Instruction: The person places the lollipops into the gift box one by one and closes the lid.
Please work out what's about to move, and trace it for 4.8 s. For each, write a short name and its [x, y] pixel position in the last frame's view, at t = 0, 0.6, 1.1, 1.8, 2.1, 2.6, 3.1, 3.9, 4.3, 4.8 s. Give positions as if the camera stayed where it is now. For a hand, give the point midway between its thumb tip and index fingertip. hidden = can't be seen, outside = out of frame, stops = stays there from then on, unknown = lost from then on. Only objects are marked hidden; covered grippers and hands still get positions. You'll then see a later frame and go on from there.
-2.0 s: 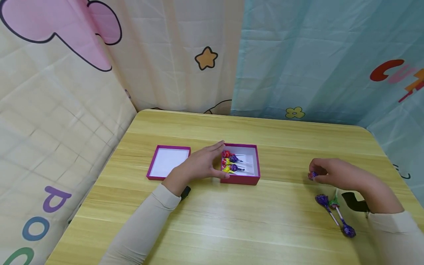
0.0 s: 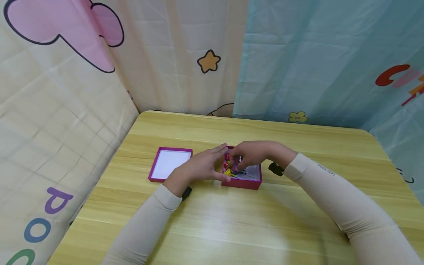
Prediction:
purple lollipop: [236, 168] [234, 171] [235, 174] stops
right hand: [234, 170] [233, 173] [233, 174] [234, 171] [241, 171] [273, 177] [311, 186] [321, 205] stops

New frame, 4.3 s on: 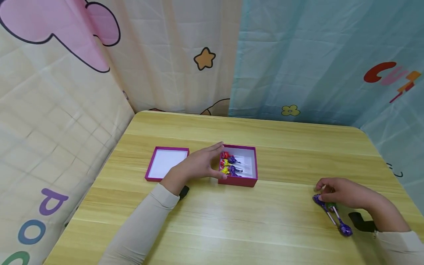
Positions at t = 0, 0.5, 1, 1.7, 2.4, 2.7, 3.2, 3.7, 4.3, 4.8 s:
purple lollipop: [318, 199] [317, 198] [311, 188] [302, 177] [287, 170] [278, 167] [264, 164] [251, 157] [239, 160] [231, 160]
right hand: [317, 197] [317, 198] [312, 189] [302, 177] [287, 172] [278, 169] [263, 165] [250, 160] [237, 162] [229, 161]

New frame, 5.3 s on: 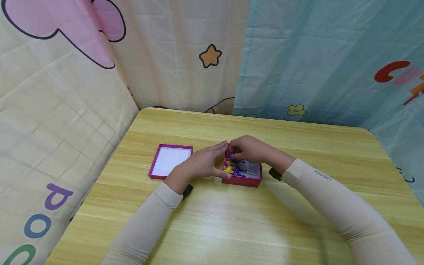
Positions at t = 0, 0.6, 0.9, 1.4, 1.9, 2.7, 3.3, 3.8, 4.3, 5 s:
green and red lollipop: [340, 206] [340, 206] [340, 206] [340, 206] [340, 206] [340, 206] [340, 206] [341, 209] [345, 209] [340, 189]
right hand: [230, 156] [229, 156] [232, 154] [256, 152] [289, 155] [329, 183] [338, 203] [340, 208] [343, 211] [339, 191]

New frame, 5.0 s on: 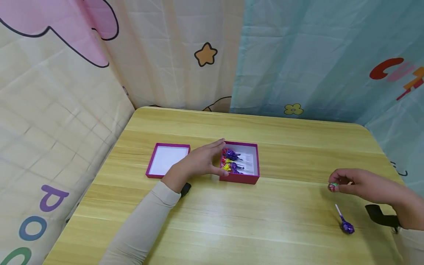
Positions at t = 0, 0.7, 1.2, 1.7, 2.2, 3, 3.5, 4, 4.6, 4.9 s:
green and red lollipop: [333, 187] [301, 167] [281, 157] [258, 150] [243, 148] [230, 157] stops
right hand: [332, 188] [301, 169] [280, 158] [257, 153] [242, 151] [229, 159] [228, 162] [227, 162] [237, 160] [250, 162]

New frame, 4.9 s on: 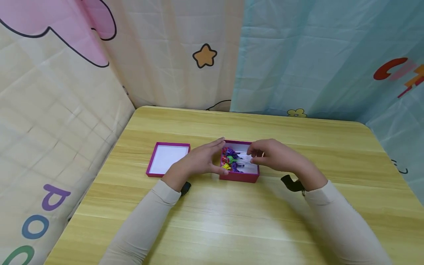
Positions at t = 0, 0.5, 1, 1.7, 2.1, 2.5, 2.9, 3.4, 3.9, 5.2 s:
purple lollipop: [346, 226] [346, 226] [346, 226] [346, 226] [348, 228] [344, 226] [341, 225] [338, 223] [335, 209] [289, 153]
right hand: [249, 161] [284, 172] [319, 188] [341, 212] [345, 221] [344, 227] [343, 227] [340, 226] [335, 210] [289, 154]

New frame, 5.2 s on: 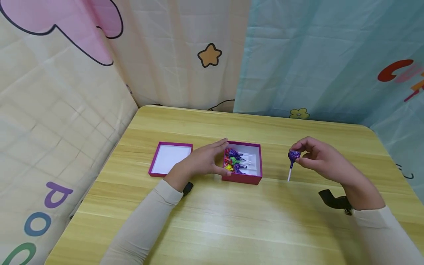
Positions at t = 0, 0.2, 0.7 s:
purple lollipop: [294, 155] [285, 151] [263, 146]
right hand: [294, 156] [284, 152] [263, 147]

